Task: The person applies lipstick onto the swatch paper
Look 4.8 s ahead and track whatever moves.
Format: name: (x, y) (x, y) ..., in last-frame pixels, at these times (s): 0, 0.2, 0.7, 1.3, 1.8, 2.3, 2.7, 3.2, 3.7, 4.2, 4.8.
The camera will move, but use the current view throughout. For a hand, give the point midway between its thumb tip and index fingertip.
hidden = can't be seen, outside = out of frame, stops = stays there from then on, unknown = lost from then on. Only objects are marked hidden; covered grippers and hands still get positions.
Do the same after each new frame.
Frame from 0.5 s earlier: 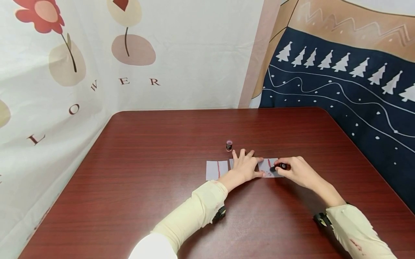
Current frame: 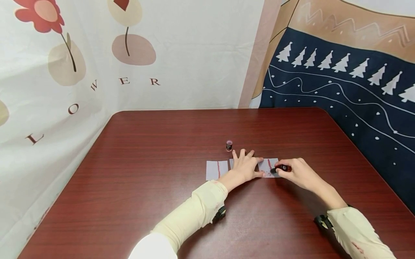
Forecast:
black lipstick tube: (281, 168) (281, 169) (281, 170) (282, 171) (282, 171) (282, 172) (282, 173) (282, 173) (281, 165) (283, 156) (285, 151)
right hand: (271, 169) (271, 169) (272, 171) (272, 171) (272, 172) (272, 173) (272, 174) (273, 174) (275, 164) (281, 158) (281, 154)

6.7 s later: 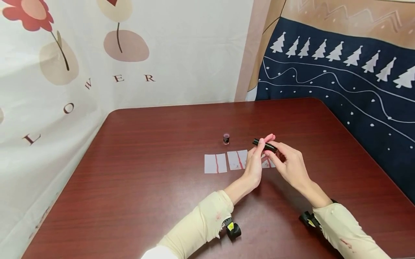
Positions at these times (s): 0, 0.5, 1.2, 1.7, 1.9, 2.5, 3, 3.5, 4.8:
black lipstick tube: (266, 146) (263, 147) (274, 143) (269, 148) (269, 149) (271, 147) (275, 143) (270, 138) (259, 143)
clear lipstick cap: (226, 139) (226, 139) (226, 139) (226, 140) (226, 140) (227, 140) (224, 138) (235, 140) (245, 145)
left hand: (264, 137) (261, 137) (227, 138) (222, 139) (223, 141) (223, 142) (217, 142) (227, 144) (238, 148)
right hand: (262, 149) (262, 155) (270, 147) (267, 149) (267, 150) (268, 150) (273, 144) (268, 141) (254, 145)

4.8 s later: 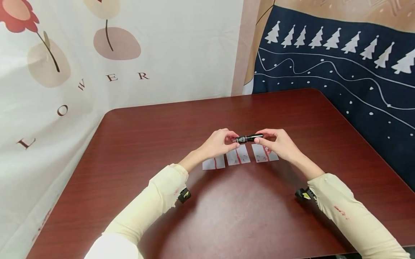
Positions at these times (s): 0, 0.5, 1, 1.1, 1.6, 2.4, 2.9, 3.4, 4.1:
black lipstick tube: (254, 137) (255, 138) (255, 138) (254, 138) (258, 140) (256, 140) (259, 133) (255, 137) (239, 128)
clear lipstick cap: (241, 140) (244, 141) (244, 141) (244, 141) (248, 141) (246, 141) (253, 124) (257, 126) (240, 117)
left hand: (234, 143) (236, 144) (237, 144) (237, 143) (241, 144) (239, 143) (249, 122) (258, 119) (239, 112)
right hand: (249, 139) (249, 141) (248, 141) (248, 140) (251, 142) (248, 143) (251, 134) (249, 137) (263, 138)

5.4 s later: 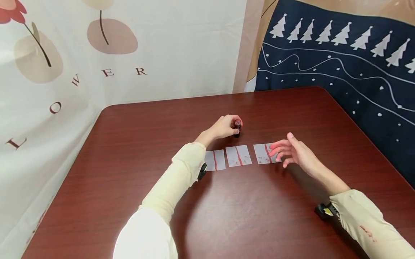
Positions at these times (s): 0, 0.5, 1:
left hand: (234, 128) (219, 119) (207, 148)
right hand: (272, 141) (272, 140) (273, 163)

